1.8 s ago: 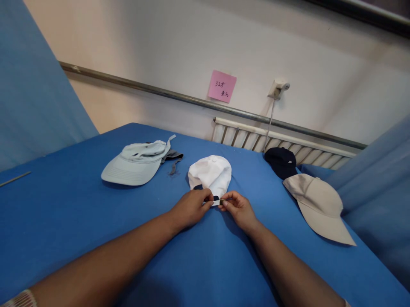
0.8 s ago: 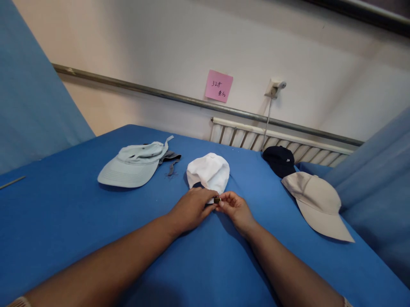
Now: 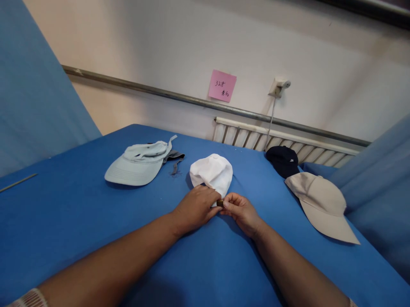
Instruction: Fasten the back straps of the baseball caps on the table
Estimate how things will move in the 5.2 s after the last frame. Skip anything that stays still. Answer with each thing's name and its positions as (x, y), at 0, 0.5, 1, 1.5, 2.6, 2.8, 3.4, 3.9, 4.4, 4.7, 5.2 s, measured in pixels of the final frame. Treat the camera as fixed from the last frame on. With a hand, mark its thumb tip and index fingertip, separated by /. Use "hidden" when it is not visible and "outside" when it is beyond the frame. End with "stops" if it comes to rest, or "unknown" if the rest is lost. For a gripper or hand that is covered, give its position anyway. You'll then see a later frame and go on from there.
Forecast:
white CK baseball cap: (211, 175) (212, 175) (213, 170) (215, 169) stops
left hand: (222, 209)/(219, 207) (219, 205)/(217, 204) (217, 202)/(217, 201) (216, 200)/(216, 199) (221, 196)/(217, 195) (222, 196)/(217, 195) (222, 195)/(216, 194) (221, 197)/(214, 198) (219, 201)/(212, 194) (216, 200)/(216, 194) (215, 199)/(215, 194)
right hand: (224, 203)/(226, 205) (226, 196)/(229, 201) (222, 195)/(219, 196) (221, 192)/(220, 196) (222, 193)/(225, 196) (221, 193)/(225, 197) (223, 191)/(225, 197) (220, 192)/(221, 198) (226, 189)/(225, 196) stops

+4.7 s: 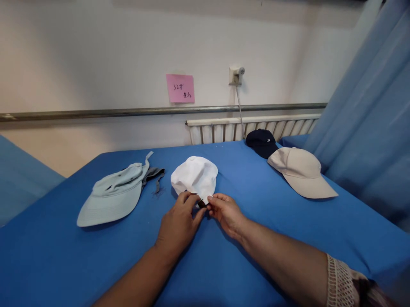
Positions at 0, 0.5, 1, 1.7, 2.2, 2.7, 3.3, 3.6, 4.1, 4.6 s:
white CK baseball cap: (195, 177) (196, 176) (196, 178) (195, 178) (195, 178) (195, 179) (195, 180) (195, 179) (206, 178) (208, 178)
left hand: (202, 208)/(202, 202) (201, 207)/(202, 202) (207, 204)/(204, 203) (207, 204)/(203, 205) (207, 204)/(202, 205) (207, 204)/(201, 206) (207, 205)/(201, 208) (205, 204)/(201, 209) (197, 198)/(196, 197) (196, 192)/(197, 186)
right hand: (208, 197)/(211, 200) (209, 195)/(211, 199) (208, 195)/(209, 200) (206, 197)/(211, 198) (206, 195)/(210, 200) (203, 206)/(205, 205) (202, 205)/(206, 207) (203, 202)/(207, 206) (220, 191)/(221, 191) unknown

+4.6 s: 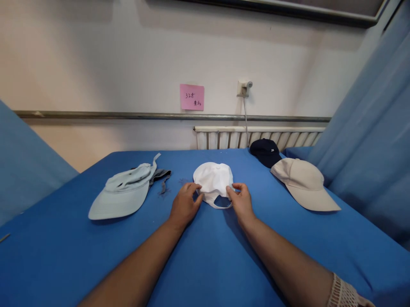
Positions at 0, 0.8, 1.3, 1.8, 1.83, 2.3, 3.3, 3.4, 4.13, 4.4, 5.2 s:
white CK baseball cap: (213, 182) (208, 188) (208, 188) (206, 189) (207, 190) (213, 195) (215, 198) (215, 197) (213, 194) (214, 194) (213, 198)
left hand: (201, 194)/(203, 189) (191, 193)/(190, 194) (194, 194)/(193, 196) (189, 192)/(188, 193) (188, 191)/(188, 193) (190, 195)/(189, 196) (194, 206)/(197, 204) (192, 202)/(194, 202) (186, 195)/(186, 195) (193, 201)/(189, 203) (191, 194)/(191, 193)

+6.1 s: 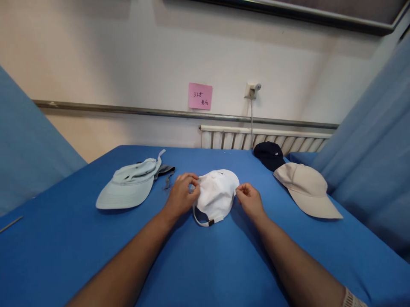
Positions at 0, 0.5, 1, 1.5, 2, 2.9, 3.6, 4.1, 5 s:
white CK baseball cap: (215, 195) (199, 192) (195, 191) (193, 196) (208, 187) (204, 188) (219, 195) (221, 194) (227, 192)
left hand: (198, 186)/(198, 189) (182, 181)/(181, 184) (173, 180)/(173, 182) (172, 181)/(173, 183) (183, 183)/(182, 179) (186, 186)/(184, 181) (198, 198)/(198, 199) (200, 201)/(200, 203) (201, 205)/(201, 204)
right hand: (237, 191)/(237, 191) (233, 185)/(234, 186) (230, 183)/(234, 179) (226, 182)/(229, 185) (228, 203)/(231, 204) (211, 175)/(212, 173) (233, 182)/(235, 188) (239, 186)/(236, 174) (248, 176)/(247, 176)

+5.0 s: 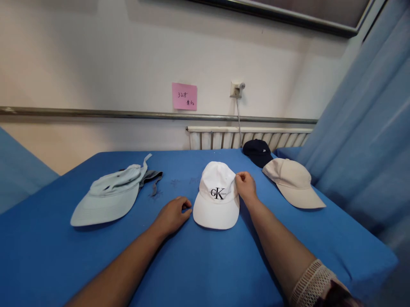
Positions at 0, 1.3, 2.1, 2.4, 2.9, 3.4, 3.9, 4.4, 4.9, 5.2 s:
white CK baseball cap: (217, 194) (223, 152) (233, 151) (235, 154) stops
light blue baseball cap: (109, 194) (109, 194) (109, 194) (109, 194) (109, 194) (111, 194) (196, 195) (188, 214) (205, 190) (204, 188)
left hand: (191, 211)/(192, 210) (189, 208)/(190, 208) (188, 206)/(189, 208) (186, 209)/(188, 210) (167, 195)/(169, 191) (110, 186)/(107, 186) (157, 189)/(162, 185) (171, 186)/(175, 184) (181, 190)/(183, 183) (194, 203)/(196, 193)
right hand: (237, 176)/(237, 176) (233, 168)/(237, 171) (241, 159)/(240, 160) (240, 163)/(241, 163) (202, 205)/(202, 198) (198, 208)/(197, 205) (226, 184)/(228, 180) (199, 206)/(203, 196) (218, 186)/(222, 179) (212, 190)/(210, 185)

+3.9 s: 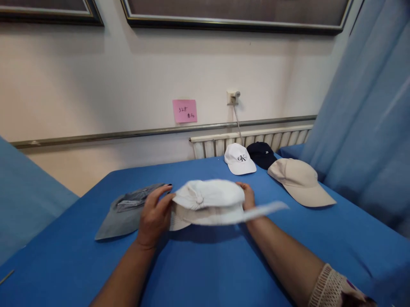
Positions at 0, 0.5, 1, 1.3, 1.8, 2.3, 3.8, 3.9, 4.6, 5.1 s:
light blue baseball cap: (206, 203) (201, 222) (214, 197) (213, 196) (211, 194) (213, 195) (211, 197) stops
left hand: (170, 202)/(174, 197) (183, 197)/(185, 195) (192, 200)/(193, 192) (205, 211)/(206, 201) (190, 209)/(190, 210) (198, 211)/(200, 209) unknown
right hand: (234, 189)/(235, 186) (210, 214)/(213, 204) (226, 192)/(229, 185) (221, 197)/(218, 192) (224, 201)/(221, 198) (224, 225)/(223, 214) (231, 223)/(224, 223) (232, 223)/(225, 222) (233, 220)/(225, 224) (230, 216)/(222, 217)

